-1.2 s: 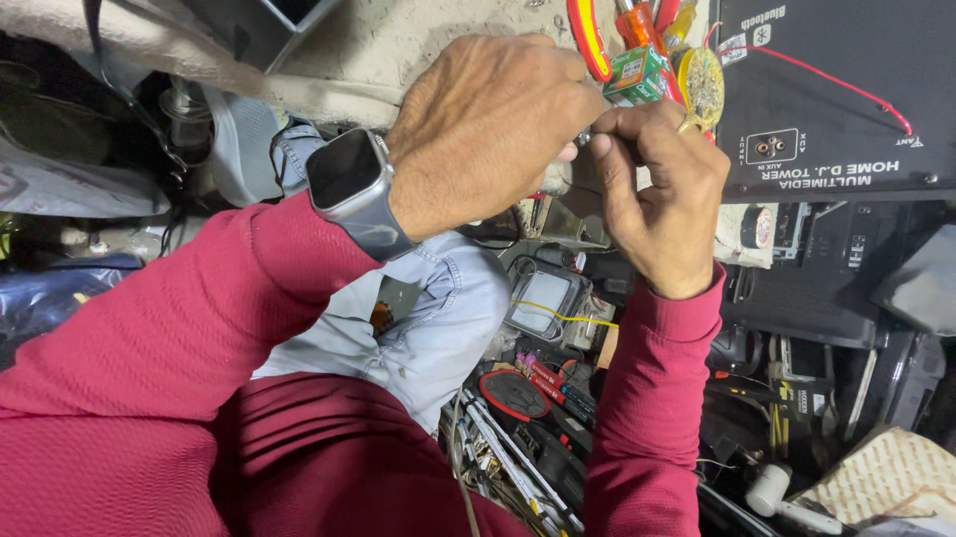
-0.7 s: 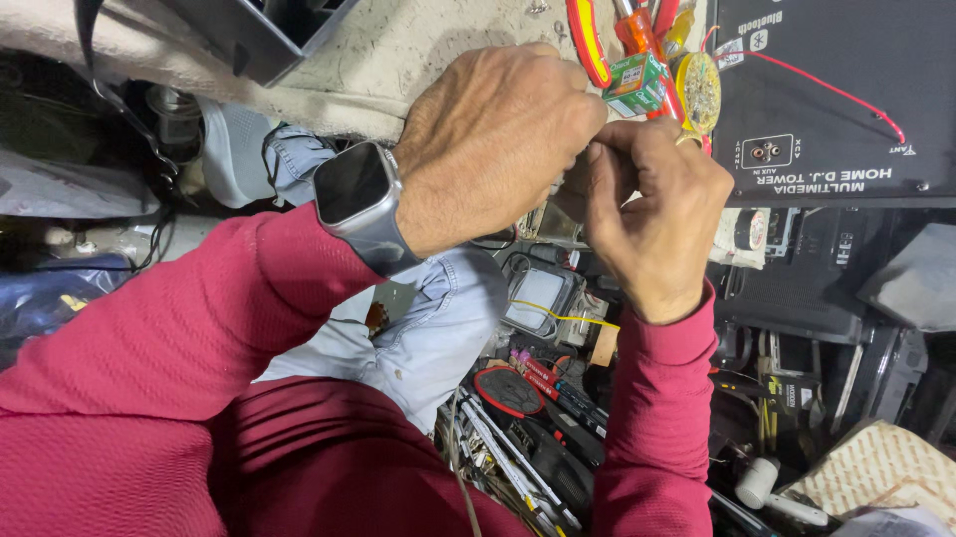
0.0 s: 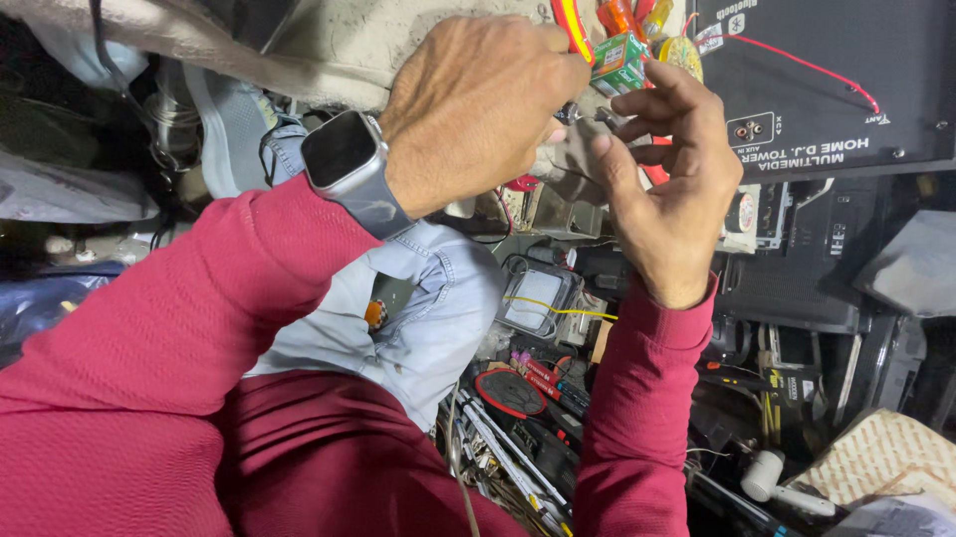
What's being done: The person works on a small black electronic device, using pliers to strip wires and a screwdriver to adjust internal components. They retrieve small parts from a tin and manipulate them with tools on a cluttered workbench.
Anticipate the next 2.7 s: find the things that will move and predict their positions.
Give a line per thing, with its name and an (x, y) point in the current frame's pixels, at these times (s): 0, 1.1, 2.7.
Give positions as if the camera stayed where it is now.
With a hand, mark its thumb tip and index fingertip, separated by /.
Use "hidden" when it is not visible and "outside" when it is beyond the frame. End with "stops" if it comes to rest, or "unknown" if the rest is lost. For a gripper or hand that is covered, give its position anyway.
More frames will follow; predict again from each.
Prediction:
small black electronic component: (568, 113) (598, 79) outside
left hand: (556, 140)/(549, 98) (582, 106)/(571, 65) (438, 39)/(412, 24)
right hand: (600, 138)/(644, 78) (600, 112)/(660, 51) (515, 20)/outside

